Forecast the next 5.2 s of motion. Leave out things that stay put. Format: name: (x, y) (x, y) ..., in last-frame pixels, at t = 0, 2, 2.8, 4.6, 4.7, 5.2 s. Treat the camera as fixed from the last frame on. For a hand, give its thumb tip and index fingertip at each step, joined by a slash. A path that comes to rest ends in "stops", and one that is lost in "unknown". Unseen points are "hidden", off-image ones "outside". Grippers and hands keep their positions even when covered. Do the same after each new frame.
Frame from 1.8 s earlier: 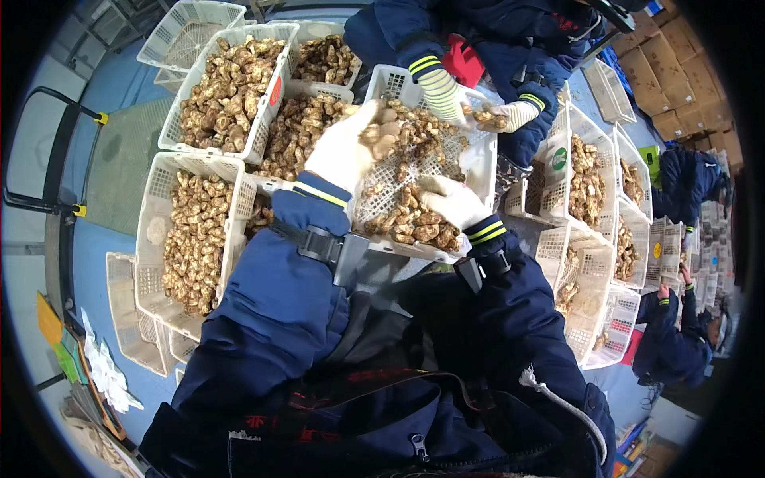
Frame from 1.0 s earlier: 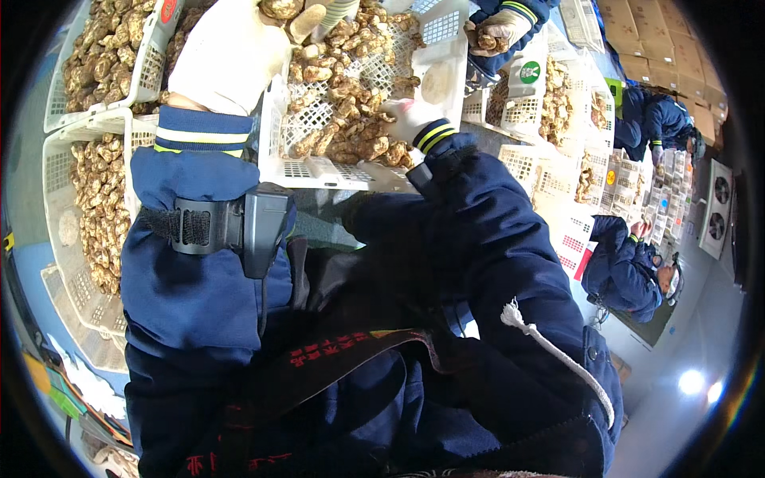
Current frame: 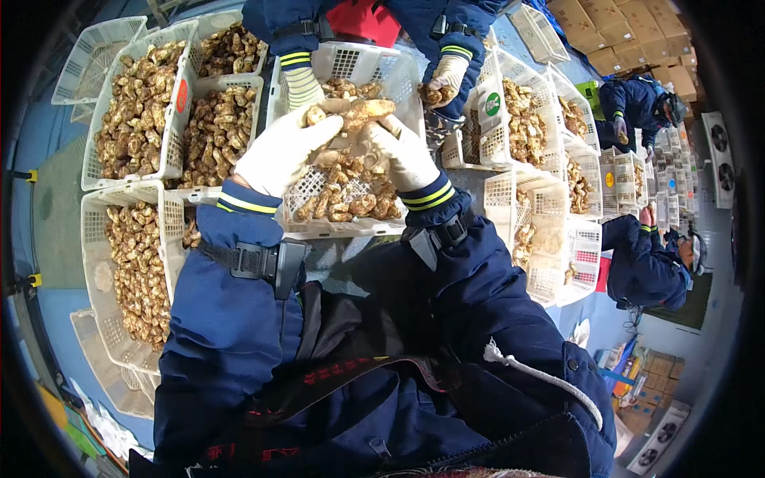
stubby brown mushroom: hidden hidden (265, 93) (328, 105) (339, 118) hidden
slender tan mushroom: hidden hidden hidden (394, 113) (386, 116) (359, 129)
left hand: (335, 122)/(342, 107) (174, 109)/(183, 99) (215, 231)/(245, 214) (343, 118)/(352, 96) (356, 137)/(350, 100) (265, 105)/(269, 94)
right hand: (368, 127)/(356, 113) (342, 163)/(342, 130) (384, 175)/(387, 166) (389, 126)/(372, 115) (375, 128)/(360, 114) (357, 142)/(351, 135)

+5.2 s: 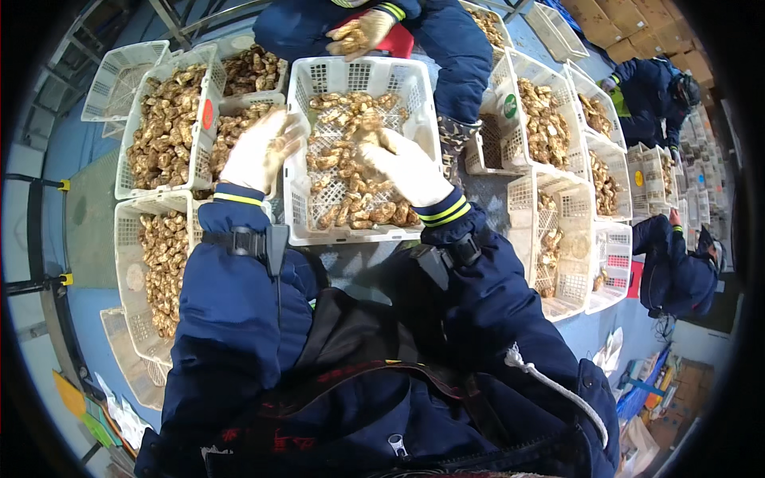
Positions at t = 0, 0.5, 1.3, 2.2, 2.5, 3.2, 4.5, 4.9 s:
large thick-stemmed mushroom: hidden hidden hidden hidden hidden (349, 133) (367, 162) (365, 137)
left hand: (279, 120)/(286, 109) (323, 113)/(348, 112) (278, 124)/(287, 120) (291, 95)/(312, 85) (305, 99)/(324, 92) (329, 114)/(346, 111) (359, 178)/(377, 134) (355, 133)/(357, 122)
right hand: (365, 151)/(362, 145) (363, 154)/(362, 155) (394, 181)/(398, 164) (405, 171)/(406, 151) (378, 161)/(386, 154) (376, 165)/(367, 157) (386, 163)/(370, 175) (389, 139)/(379, 135)

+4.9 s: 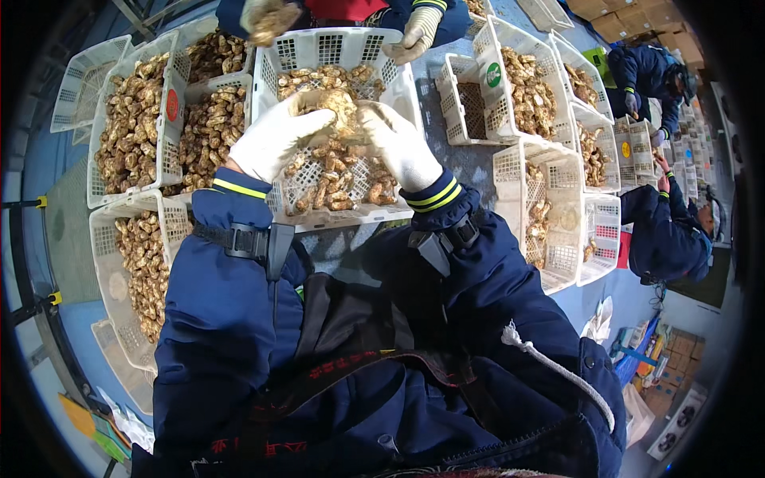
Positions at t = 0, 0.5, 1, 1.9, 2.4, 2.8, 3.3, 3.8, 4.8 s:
large thick-stemmed mushroom: (339, 114) (342, 113) (303, 103) (228, 353) hidden hidden hidden hidden hidden
left hand: (328, 110)/(331, 97) (338, 121)/(349, 91) (309, 119)/(309, 92) (223, 362)/(216, 343) (204, 347)/(208, 328) (196, 122)/(227, 61) (257, 112)/(263, 88) (243, 181)/(259, 144) (335, 124)/(350, 113)
right hand: (366, 113)/(355, 110) (375, 106)/(343, 112) (346, 116)/(312, 132) (349, 108)/(338, 115) (380, 116)/(373, 105) (391, 152)/(392, 141) (388, 165)/(388, 164) (367, 145)/(371, 135) (363, 119)/(359, 83)

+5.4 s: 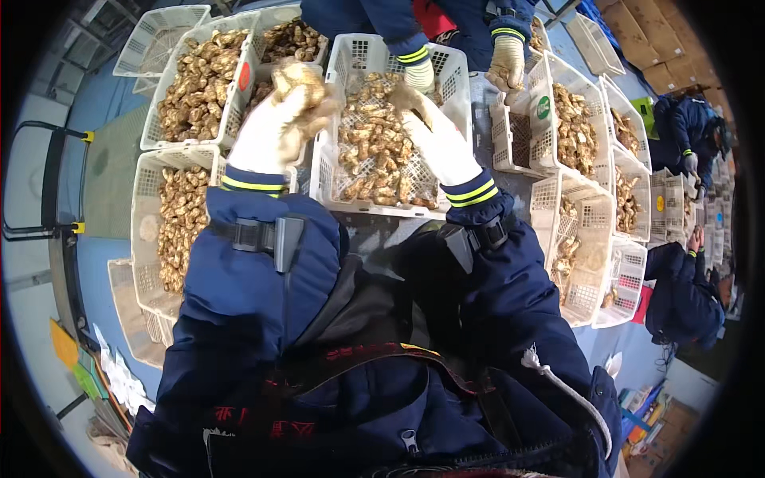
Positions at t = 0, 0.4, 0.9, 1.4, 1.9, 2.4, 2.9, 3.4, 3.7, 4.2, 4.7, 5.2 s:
handful of pale mushrooms: (298, 86) (235, 145) (241, 186) (259, 190) hidden hidden hidden hidden hidden hidden hidden hidden
left hand: (303, 92)/(316, 84) (243, 144)/(248, 137) (233, 192)/(241, 175) (237, 186)/(257, 174) (223, 173)/(240, 173) (274, 144)/(262, 138) (262, 127)/(250, 122) (263, 140)/(244, 143) (291, 134)/(270, 120) (285, 124)/(269, 109) (281, 122)/(264, 113) (275, 129)/(263, 119)
right hand: (405, 122)/(407, 93) (397, 134)/(394, 107) (394, 137)/(389, 114) (393, 149)/(389, 127) (391, 154)/(390, 134) (406, 174)/(403, 154) (412, 179)/(406, 160) (415, 185)/(408, 164) (412, 184)/(406, 165) (406, 190)/(401, 171) (404, 192)/(398, 172) (424, 161)/(422, 141)

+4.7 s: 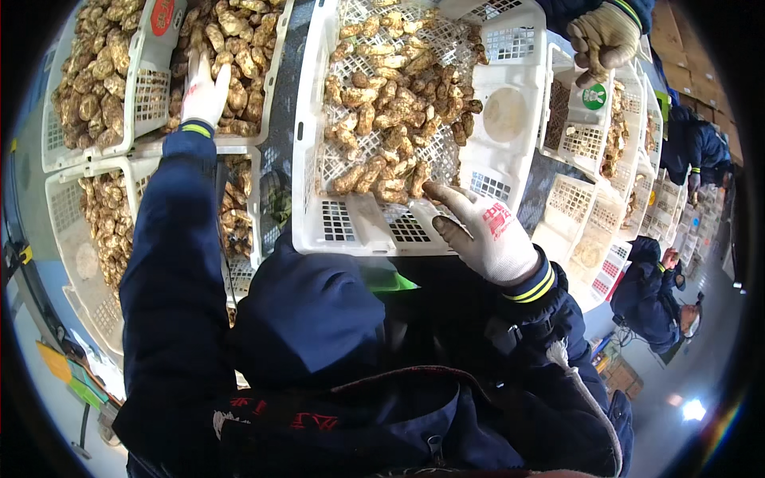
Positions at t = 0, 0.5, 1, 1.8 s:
left hand: (227, 64)/(201, 52) (217, 88)/(198, 70) unknown
right hand: (442, 222)/(433, 185) (480, 181)/(480, 145) (452, 136)/(453, 112) (466, 103)/(444, 94)

